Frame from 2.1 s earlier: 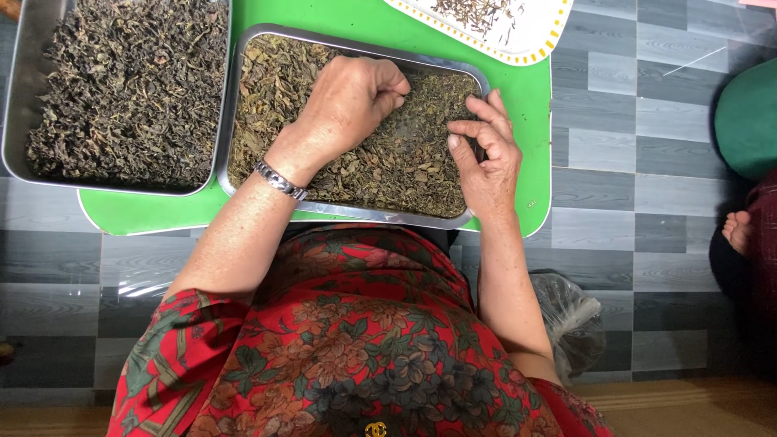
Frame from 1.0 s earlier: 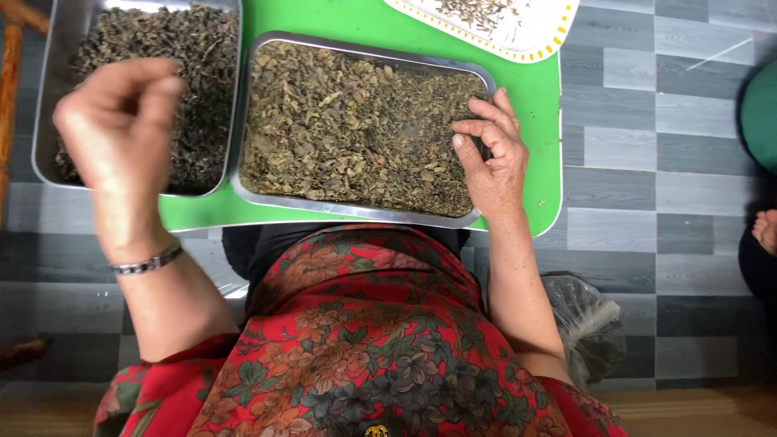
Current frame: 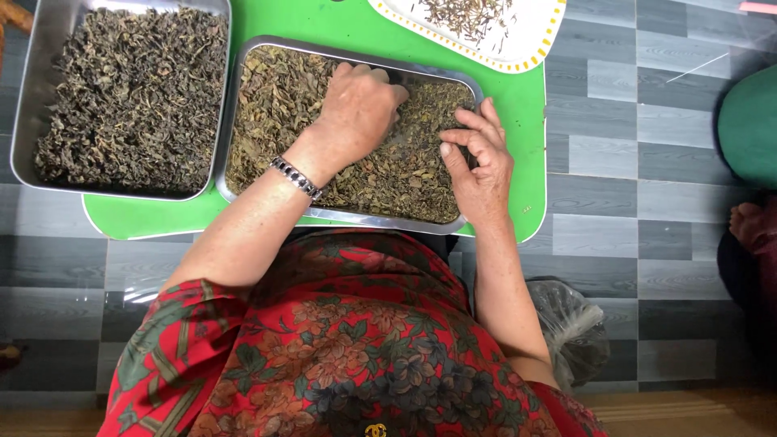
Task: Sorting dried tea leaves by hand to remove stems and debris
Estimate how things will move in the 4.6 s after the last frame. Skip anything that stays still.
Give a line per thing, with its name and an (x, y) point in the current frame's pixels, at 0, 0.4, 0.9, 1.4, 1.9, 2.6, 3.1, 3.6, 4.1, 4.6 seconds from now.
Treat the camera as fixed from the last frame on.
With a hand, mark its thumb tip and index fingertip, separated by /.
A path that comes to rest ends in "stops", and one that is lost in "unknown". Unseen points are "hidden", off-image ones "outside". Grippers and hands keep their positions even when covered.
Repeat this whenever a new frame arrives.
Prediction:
left hand: (396, 109)/(395, 109) (365, 99)/(364, 114) (400, 132)/(379, 124) (414, 125)/(408, 137) (362, 129)/(369, 150) (356, 190)/(356, 185) (352, 191)/(356, 184) (350, 190)/(351, 188) stops
right hand: (445, 144)/(443, 135) (444, 144)/(442, 136) (445, 143)/(442, 135) (448, 140)/(444, 133) (447, 140)/(444, 133) (389, 150)/(384, 127) (399, 150)/(380, 154) (402, 139)/(394, 136) (381, 144)/(377, 134) (383, 148)/(377, 129)

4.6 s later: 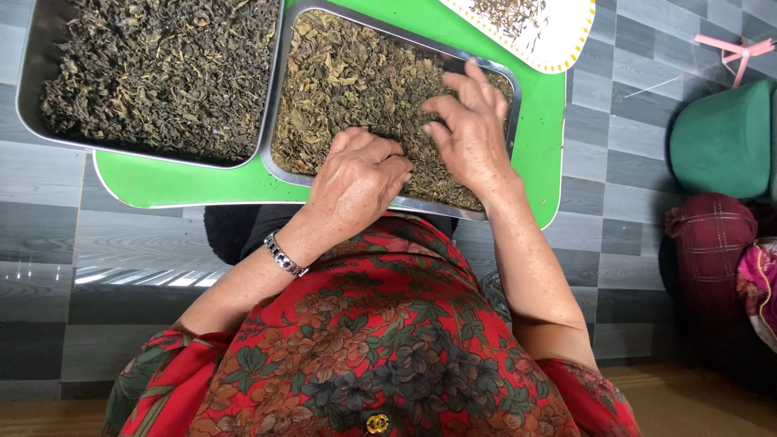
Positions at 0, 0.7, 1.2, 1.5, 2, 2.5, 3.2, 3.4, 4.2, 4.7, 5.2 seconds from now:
small dark tea leaf: hidden hidden hidden (437, 124) (442, 137) (437, 151) (303, 107) (214, 88) hidden hidden hidden
left hand: (409, 171)/(409, 169) (412, 169)/(404, 171) (408, 172)/(408, 168) (410, 172)/(409, 169) (421, 163)/(419, 165) (432, 152)/(439, 144) (303, 110)/(298, 99) (210, 90)/(207, 84) (231, 141)/(242, 141) (256, 143)/(263, 144) (249, 138)/(260, 138)
right hand: (425, 130)/(425, 110) (421, 131)/(416, 113) (428, 125)/(435, 116) (433, 127)/(444, 121) (439, 142)/(438, 142) (439, 152)/(433, 156) (464, 149)/(456, 147) (462, 149)/(457, 147) (463, 163)/(462, 161) (503, 151)/(511, 133) (510, 130)/(512, 116)

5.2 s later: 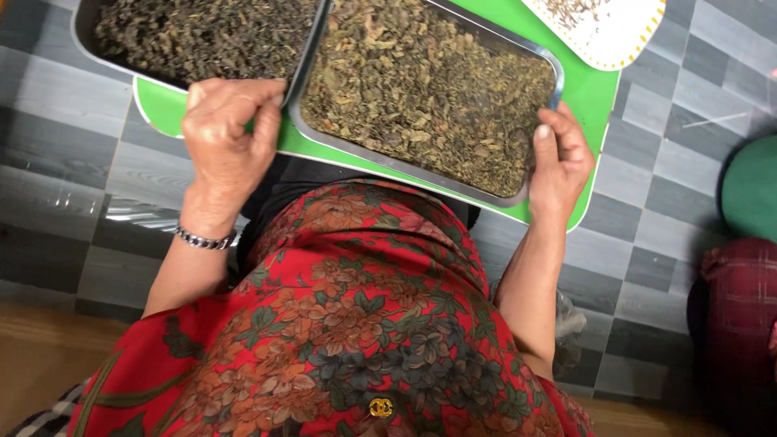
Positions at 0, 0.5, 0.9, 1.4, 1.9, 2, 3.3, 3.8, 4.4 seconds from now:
left hand: (272, 91)/(283, 92) (436, 142)/(445, 127) (477, 116)/(478, 123) (466, 107)/(457, 116) (481, 84)/(482, 99) (502, 126)/(504, 106) (447, 76)/(449, 77) (469, 134)/(460, 120) (473, 114)/(475, 111)
right hand: (540, 127)/(544, 113) (536, 125)/(531, 119) stops

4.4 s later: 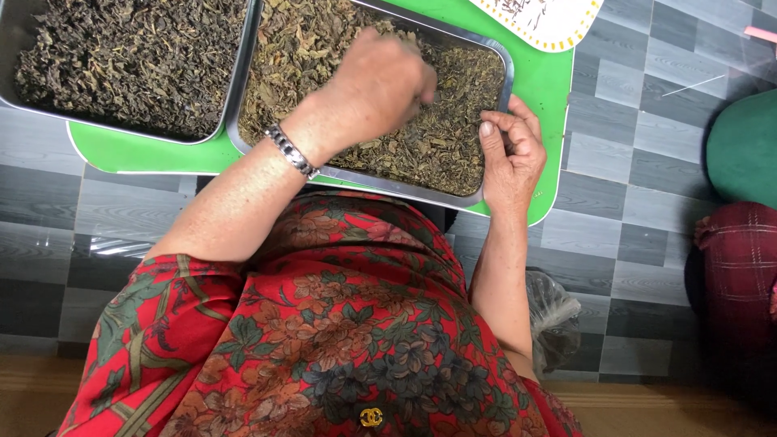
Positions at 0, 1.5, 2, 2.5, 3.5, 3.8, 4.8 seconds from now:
small dried tea leaf: hidden (432, 115) (424, 93) hidden hidden hidden hidden
left hand: (425, 115)/(427, 112) (428, 108)/(428, 123) (415, 87)/(417, 96) outside/(120, 26) (402, 89)/(396, 98) (395, 100)/(394, 105) (390, 131)/(403, 136)

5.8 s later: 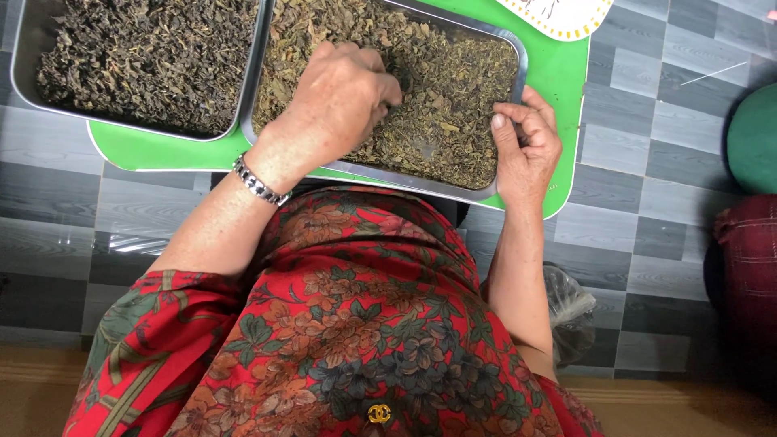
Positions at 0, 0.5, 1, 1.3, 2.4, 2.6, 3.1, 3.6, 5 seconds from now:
small dried tea leaf: hidden hidden hidden (428, 103) (91, 9) hidden hidden hidden hidden
left hand: (382, 98)/(397, 102) (391, 133)/(390, 134) (405, 116)/(405, 132) (419, 103)/(418, 109) (107, 22)/outside (229, 32)/(235, 21) (388, 123)/(385, 108) (393, 106)/(395, 79) (409, 133)/(406, 118)
right hand: (497, 117)/(499, 107) (495, 117)/(499, 108) (496, 117)/(499, 108) (498, 117)/(501, 109) (508, 117)/(519, 100) (447, 127)/(450, 124) (414, 132)/(416, 112) (415, 140)/(419, 125) (418, 125)/(419, 128)

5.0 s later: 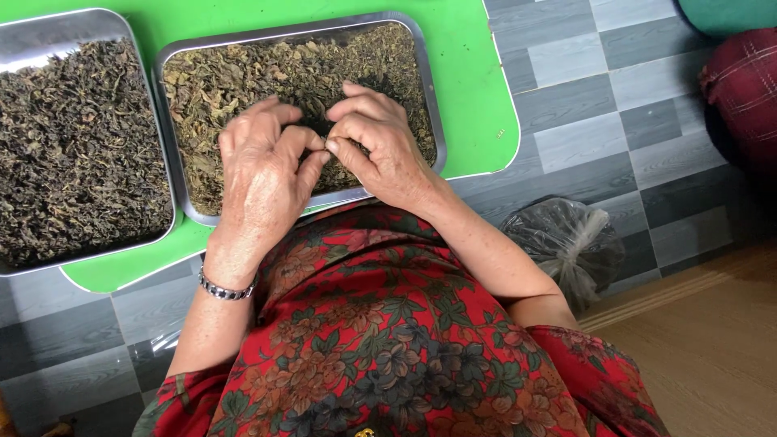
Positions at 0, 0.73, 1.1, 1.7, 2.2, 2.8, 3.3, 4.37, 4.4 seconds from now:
thin dried tea leaf piece: (327, 144) (175, 145) outside hidden hidden hidden hidden hidden hidden
left hand: (326, 154)/(316, 143) (153, 137)/(158, 147) (4, 196)/outside (261, 146)/(247, 144) (301, 139)/(298, 137) (304, 154)/(303, 142) (315, 163)/(303, 148) (348, 152)/(338, 153) (346, 150)/(337, 154)
right hand: (329, 144)/(333, 145) (353, 141)/(352, 133) (349, 167)/(337, 148) (356, 131)/(361, 126) (363, 135)/(355, 137) (373, 132)/(363, 131) (338, 155)/(344, 148) (374, 146)/(377, 133) (375, 144)/(380, 138)

